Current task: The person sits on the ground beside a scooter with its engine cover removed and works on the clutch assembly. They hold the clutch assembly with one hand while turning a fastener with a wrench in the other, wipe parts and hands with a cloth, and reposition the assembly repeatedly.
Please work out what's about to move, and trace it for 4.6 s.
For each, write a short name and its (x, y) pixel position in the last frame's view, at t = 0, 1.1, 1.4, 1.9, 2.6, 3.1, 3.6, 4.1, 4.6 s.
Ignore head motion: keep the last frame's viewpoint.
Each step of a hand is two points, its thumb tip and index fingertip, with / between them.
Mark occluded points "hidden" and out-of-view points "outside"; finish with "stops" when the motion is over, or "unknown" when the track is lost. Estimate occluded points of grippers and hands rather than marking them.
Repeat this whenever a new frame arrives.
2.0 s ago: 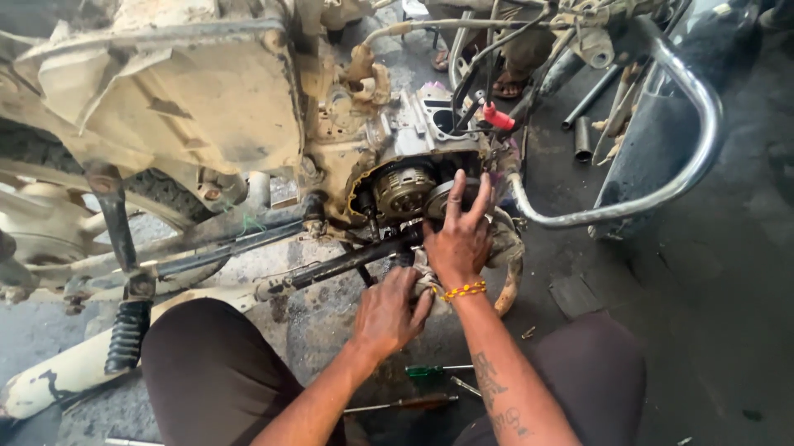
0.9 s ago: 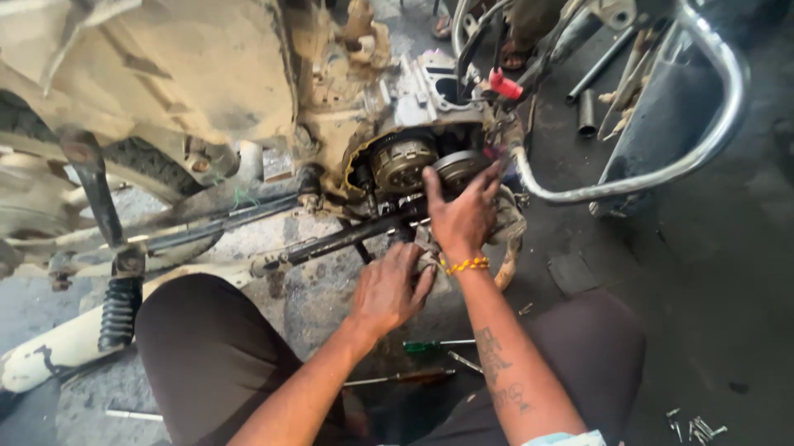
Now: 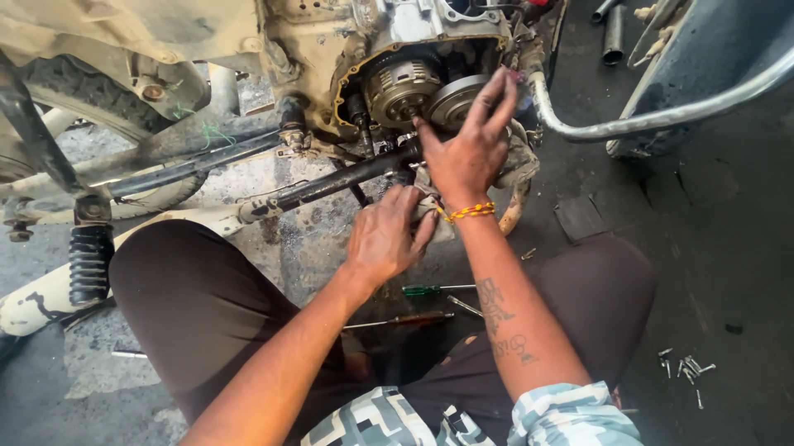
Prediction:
right hand: (414, 121)/(510, 63) (420, 134)/(473, 65) (459, 93)/(496, 99) (412, 114)/(515, 79) (476, 93)/(491, 111) (414, 126)/(511, 72) (485, 90)/(490, 109) (418, 112)/(510, 82) (423, 109)/(507, 81)

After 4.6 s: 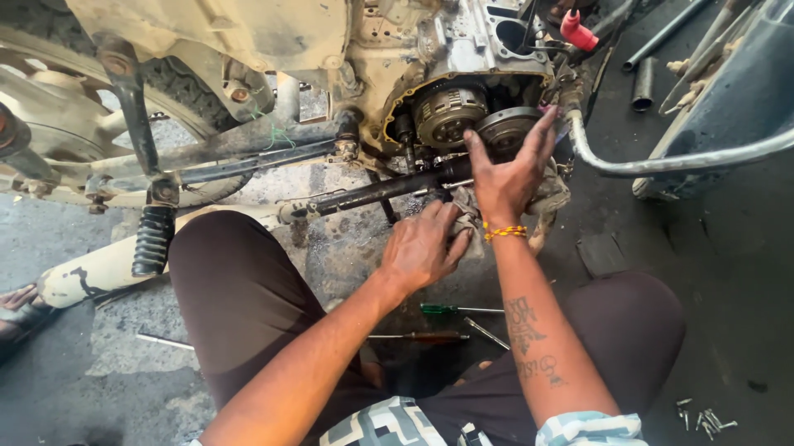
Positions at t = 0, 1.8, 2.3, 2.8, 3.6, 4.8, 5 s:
round steel rotor drum: (507, 131) (547, 104) (526, 105) (528, 138) (535, 156) (542, 123) (539, 121)
greasy grey cloth: (468, 227) hidden hidden hidden (360, 161) (487, 219) (489, 220)
right hand: (473, 129)/(561, 109) (510, 111)/(582, 95) (499, 127)/(565, 89) (490, 157)/(551, 140) (528, 189)/(578, 129) (495, 140)/(593, 116) (496, 139)/(596, 104)

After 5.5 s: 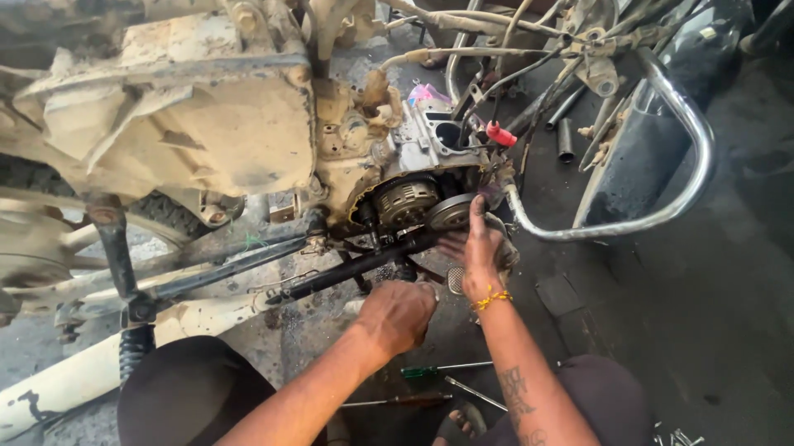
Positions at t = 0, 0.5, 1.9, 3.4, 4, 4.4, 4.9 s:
greasy grey cloth: (431, 295) (358, 307) stops
right hand: (477, 199)/(457, 226) (417, 220)/(494, 188) (421, 229)/(483, 180) (422, 224)/(498, 185) (433, 230)/(466, 184) (487, 194)/(450, 212) (450, 200)/(452, 207)

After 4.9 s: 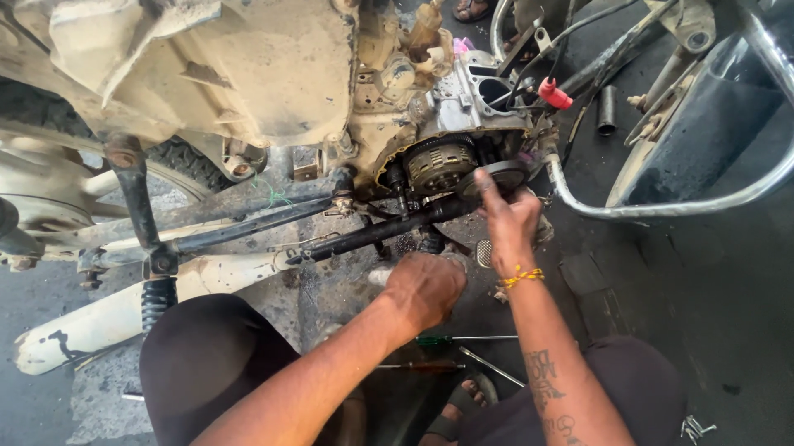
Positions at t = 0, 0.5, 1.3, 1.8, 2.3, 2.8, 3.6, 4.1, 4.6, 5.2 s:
round steel rotor drum: (495, 181) (493, 182) (491, 184) (502, 176) (501, 178) (501, 177) (494, 171) (485, 167) (476, 164) (473, 169)
slotted clutch assembly: (440, 168) (440, 168) (441, 172) (443, 174) (446, 175) (448, 172) (445, 166) (450, 154) (437, 157) (432, 162)
greasy grey cloth: (382, 275) (381, 278) (383, 282) (466, 271) (467, 274) (467, 271) (466, 263) (473, 251) (460, 257) (456, 258)
left hand: (441, 293)/(441, 286) (441, 296)/(439, 285) (443, 300)/(444, 290) (451, 303)/(448, 287) (455, 304)/(448, 291) (455, 303)/(449, 292) (462, 296)/(446, 289) (486, 291)/(461, 271) (468, 281)/(457, 274) (454, 283)/(442, 278)
right hand: (487, 170)/(485, 179) (459, 191)/(503, 196) (455, 177)/(492, 136) (439, 181)/(475, 131) (446, 178)/(489, 143) (439, 178)/(482, 128) (438, 171)/(475, 133) (452, 157)/(481, 122) (478, 133)/(484, 119) (473, 132)/(477, 126)

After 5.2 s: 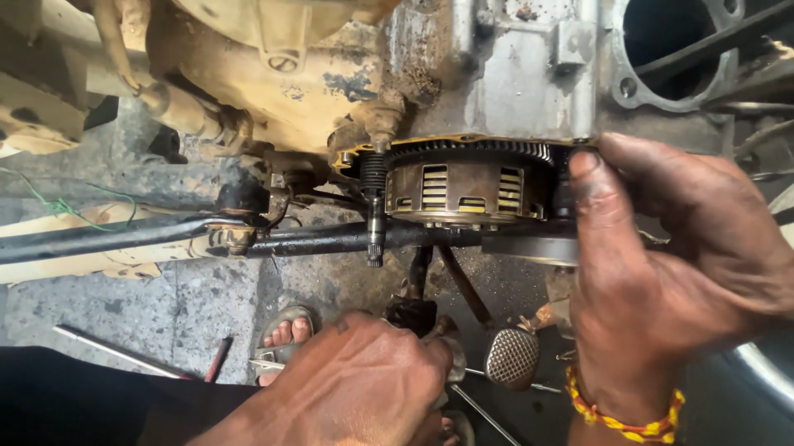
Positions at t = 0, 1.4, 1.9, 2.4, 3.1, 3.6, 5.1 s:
round steel rotor drum: (546, 247) (538, 234) (537, 234) (534, 231) (566, 247) (557, 237) (550, 245)
slotted clutch assembly: (468, 188) (468, 177) (468, 179) (468, 176) (495, 191) (483, 182) (483, 190)
greasy grey cloth: (449, 351) (452, 341) (453, 339) (455, 336) (328, 337) stops
left hand: (421, 412)/(414, 375) (424, 403)/(411, 367) (427, 399)/(413, 369) (430, 396)/(412, 372) (440, 403)/(440, 377) (432, 394)/(424, 380) (439, 396)/(416, 387)
right hand: (591, 156)/(608, 152) (581, 132)/(623, 120) (584, 130)/(630, 102) (581, 133)/(622, 109) (608, 158)/(634, 150) (627, 142)/(652, 122) (612, 159)/(627, 166)

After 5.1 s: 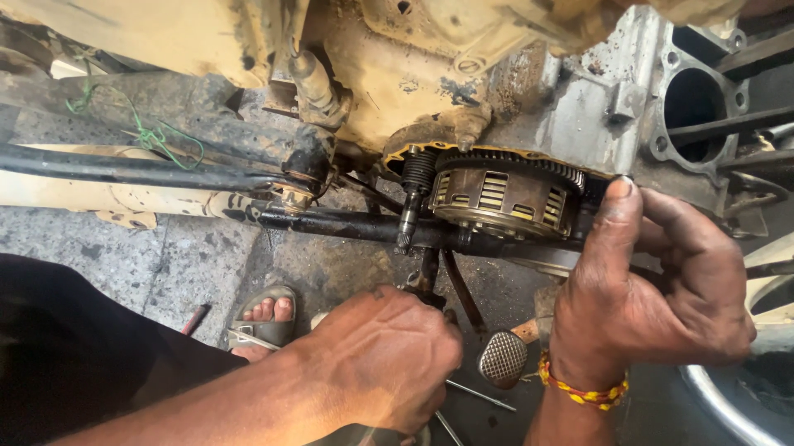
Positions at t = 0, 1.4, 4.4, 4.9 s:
round steel rotor drum: (558, 260) (565, 293) hidden hidden
left hand: (426, 391)/(405, 379) (400, 380)/(396, 377) unknown
right hand: (632, 189)/(643, 198) (716, 268)/(736, 255) unknown

